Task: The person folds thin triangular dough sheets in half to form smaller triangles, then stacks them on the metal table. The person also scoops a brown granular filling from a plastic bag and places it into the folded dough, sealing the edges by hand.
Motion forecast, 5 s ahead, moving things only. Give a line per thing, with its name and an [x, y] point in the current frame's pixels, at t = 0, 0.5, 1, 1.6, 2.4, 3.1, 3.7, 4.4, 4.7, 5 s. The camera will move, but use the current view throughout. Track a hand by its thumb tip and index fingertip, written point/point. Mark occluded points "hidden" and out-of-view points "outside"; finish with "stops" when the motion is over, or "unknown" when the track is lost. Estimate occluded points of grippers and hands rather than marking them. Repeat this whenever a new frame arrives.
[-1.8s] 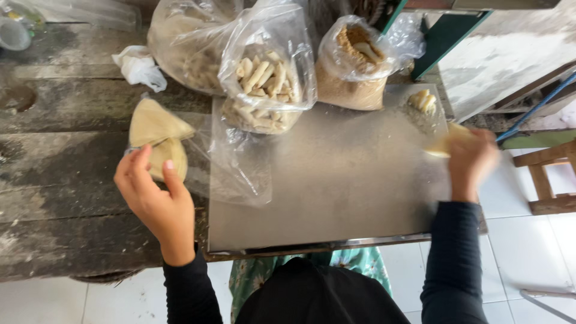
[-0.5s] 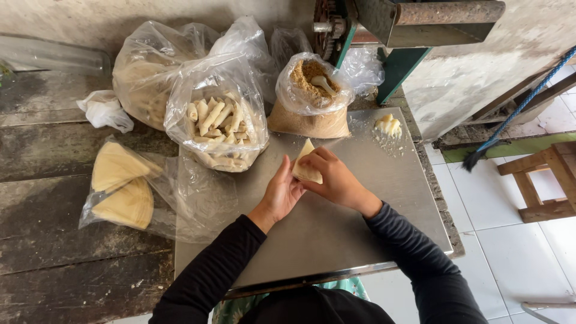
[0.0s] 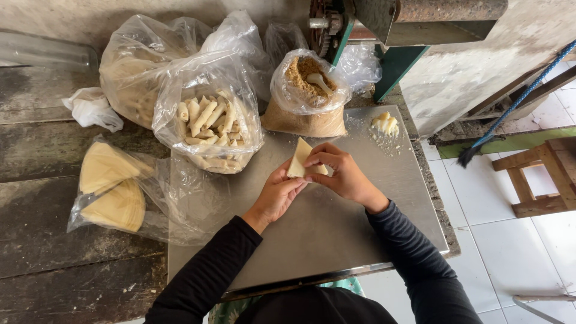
small stack of triangular dough sheets: [302, 160] [305, 165] [308, 168] [309, 168] [311, 169] [309, 169] [310, 169] [311, 164] stops
thin triangular dough sheet: hidden hidden [370, 123] [359, 135] [360, 139] hidden hidden hidden hidden hidden
right hand: [309, 177]/[308, 164] [310, 161]/[312, 157] [373, 132]/[365, 127] [360, 148]/[352, 141] [319, 166]/[318, 162] [368, 149]/[358, 143] [364, 154]/[356, 146] [315, 184]/[316, 174] stops

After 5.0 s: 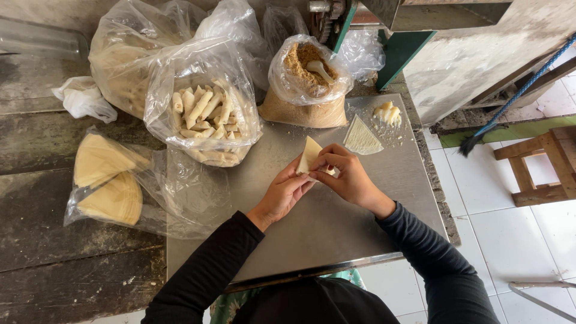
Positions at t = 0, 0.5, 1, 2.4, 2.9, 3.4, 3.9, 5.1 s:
right hand: [312, 175]/[314, 168] [319, 166]/[319, 163] [317, 171]/[317, 167] [370, 149]/[359, 142] [335, 168]/[338, 153] [317, 177]/[315, 170] [317, 174]/[314, 169] [312, 180]/[315, 168]

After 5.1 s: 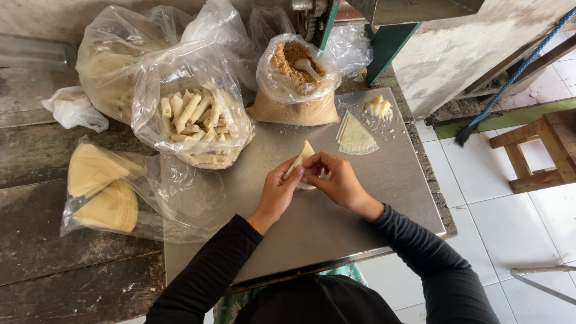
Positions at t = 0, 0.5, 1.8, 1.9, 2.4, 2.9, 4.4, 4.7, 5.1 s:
thin triangular dough sheet: hidden [329, 158] [356, 136] [355, 136] [357, 136] [357, 136] hidden hidden hidden
left hand: [300, 168]/[308, 156] [300, 167]/[311, 160] [298, 165]/[307, 158] [297, 165]/[308, 158] [307, 179]/[310, 153] [306, 176]/[311, 157] [300, 168]/[309, 159] [300, 168]/[308, 159] [305, 179]/[309, 155]
right hand: [305, 180]/[307, 167] [340, 150]/[333, 142] [356, 150]/[354, 149] [356, 151]/[354, 149] [339, 161]/[347, 135] [318, 167]/[317, 162] [357, 151]/[354, 148] [355, 155]/[353, 151] [324, 182]/[326, 163]

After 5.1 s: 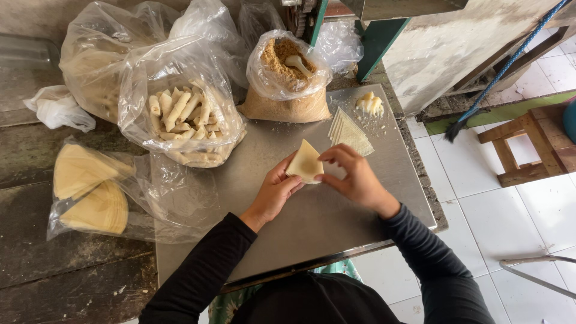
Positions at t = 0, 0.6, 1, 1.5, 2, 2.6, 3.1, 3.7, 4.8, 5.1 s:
thin triangular dough sheet: hidden hidden [321, 154] [351, 142] [352, 141] [356, 144] [356, 144] [356, 144] hidden hidden
thin triangular dough sheet: hidden hidden hidden hidden hidden hidden [308, 173] [360, 125] [354, 146] [357, 152]
right hand: [318, 179]/[320, 159] [306, 177]/[308, 173] [331, 156]/[329, 152] [367, 141]/[355, 136] [363, 155]/[352, 150] [331, 174]/[333, 154] [315, 174]/[312, 170] [369, 126]/[363, 121] [349, 163]/[345, 150] [305, 185]/[308, 170]

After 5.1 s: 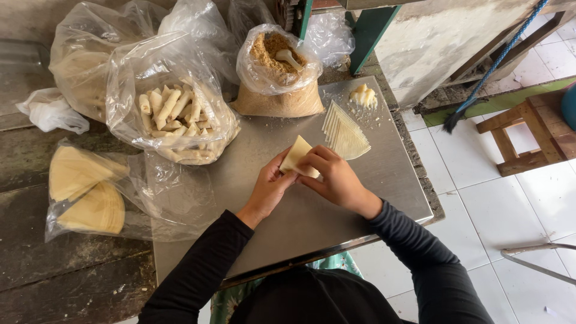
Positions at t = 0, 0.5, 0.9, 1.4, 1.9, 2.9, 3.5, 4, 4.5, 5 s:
small stack of triangular dough sheets: [299, 157] [300, 158] [299, 160] [299, 160] [300, 162] [303, 160] [308, 175] [299, 158] stops
thin triangular dough sheet: hidden [334, 125] [348, 143] [350, 144] [350, 145] [355, 144] [355, 144] hidden hidden hidden
thin triangular dough sheet: hidden hidden hidden hidden hidden hidden [320, 166] [349, 148] stops
right hand: [300, 180]/[302, 165] [354, 122]/[352, 116] [366, 149]/[353, 145] [363, 160]/[352, 155] [362, 161]/[352, 157] [312, 175]/[310, 167] [325, 169]/[322, 163] [359, 148]/[352, 145] [358, 158]/[351, 153] [350, 164]/[348, 154]

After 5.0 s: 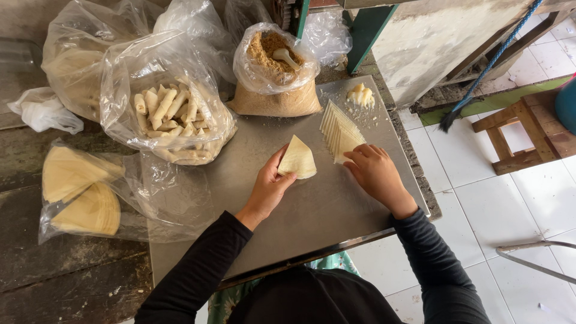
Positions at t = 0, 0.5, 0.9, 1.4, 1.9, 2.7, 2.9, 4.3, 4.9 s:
small stack of triangular dough sheets: [298, 159] [297, 158] [299, 158] [299, 172] [298, 163] [300, 162] [302, 161] [303, 166] [306, 162]
thin triangular dough sheet: hidden hidden hidden [314, 159] [363, 122] [350, 150] [352, 149] hidden hidden
left hand: [295, 174]/[292, 145] [301, 174]/[296, 146] [299, 170]/[297, 147] [300, 171]/[300, 154] [292, 163]/[294, 149] [296, 171]/[295, 147] [297, 175]/[296, 147] [295, 167]/[300, 150] [302, 180]/[302, 148]
right hand: [347, 163]/[345, 154] [304, 176]/[303, 168] [302, 180]/[303, 169] [321, 158]/[316, 153] [368, 129]/[360, 125] [364, 165]/[351, 158] [343, 173]/[339, 158] [363, 168]/[356, 162] [325, 186]/[327, 168]

